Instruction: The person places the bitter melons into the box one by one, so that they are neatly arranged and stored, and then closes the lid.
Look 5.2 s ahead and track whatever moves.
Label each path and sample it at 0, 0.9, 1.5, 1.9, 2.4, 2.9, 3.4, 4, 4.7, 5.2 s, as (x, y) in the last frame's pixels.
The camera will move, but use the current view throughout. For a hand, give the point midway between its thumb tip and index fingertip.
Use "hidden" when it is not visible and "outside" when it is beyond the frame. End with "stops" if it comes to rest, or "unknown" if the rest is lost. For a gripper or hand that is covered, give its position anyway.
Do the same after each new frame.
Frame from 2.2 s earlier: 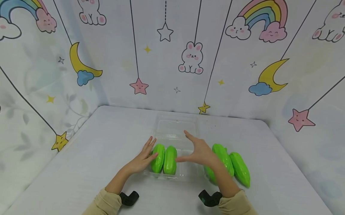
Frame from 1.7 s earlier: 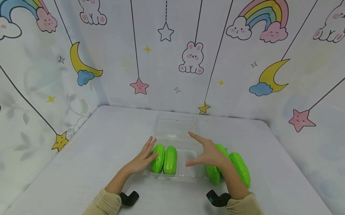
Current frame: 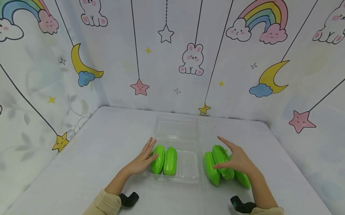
green bitter melon: (221, 158) (221, 158) (221, 158) (220, 158) (220, 158) (221, 157) (219, 152) (212, 152) (201, 153) (195, 154)
right hand: (217, 152) (220, 156) (219, 158) (219, 159) (219, 157) (220, 155) (218, 151) (210, 150) (200, 151) (194, 152)

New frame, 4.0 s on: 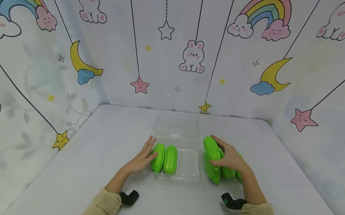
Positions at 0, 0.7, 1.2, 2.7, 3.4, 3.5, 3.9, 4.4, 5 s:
green bitter melon: (212, 152) (202, 152) (196, 153) (186, 160) stops
right hand: (211, 149) (201, 149) (194, 151) (183, 156) (182, 159) (183, 160) (181, 159) (181, 158) (182, 156)

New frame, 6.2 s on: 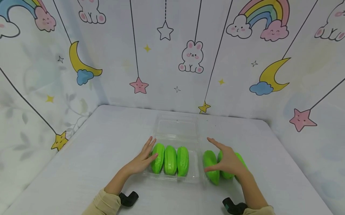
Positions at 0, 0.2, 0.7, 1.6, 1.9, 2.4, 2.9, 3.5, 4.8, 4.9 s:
right hand: (207, 155) (210, 155) (218, 155) (230, 160) (233, 161) (235, 164) (237, 166) (239, 166) (239, 158) (238, 157)

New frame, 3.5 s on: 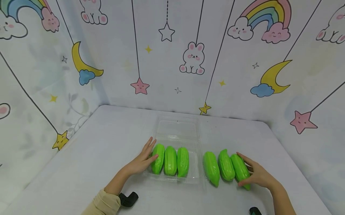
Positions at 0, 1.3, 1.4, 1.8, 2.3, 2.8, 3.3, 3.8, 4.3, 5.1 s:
green bitter melon: (240, 171) (240, 162) (239, 161) (235, 158) (227, 157) (220, 156) (212, 155) (206, 157) (200, 157) (197, 160)
right hand: (240, 168) (239, 159) (239, 158) (235, 155) (226, 154) (219, 153) (212, 152) (204, 153) (198, 154) (192, 156)

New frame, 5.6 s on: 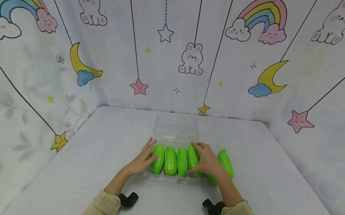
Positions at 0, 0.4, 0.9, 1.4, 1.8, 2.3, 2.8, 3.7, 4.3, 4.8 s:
right hand: (190, 158) (191, 158) (191, 157) (195, 155) (203, 154) (212, 155) (219, 156) (224, 160) (223, 163) (223, 164)

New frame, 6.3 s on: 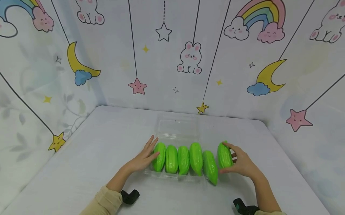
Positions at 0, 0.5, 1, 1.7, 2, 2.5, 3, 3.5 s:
green bitter melon: (225, 157) (221, 153) (212, 152) (197, 151) (191, 151) (181, 152) (172, 153) (170, 153)
right hand: (223, 158) (218, 154) (208, 151) (193, 150) (187, 151) (176, 151) (167, 151) (165, 151)

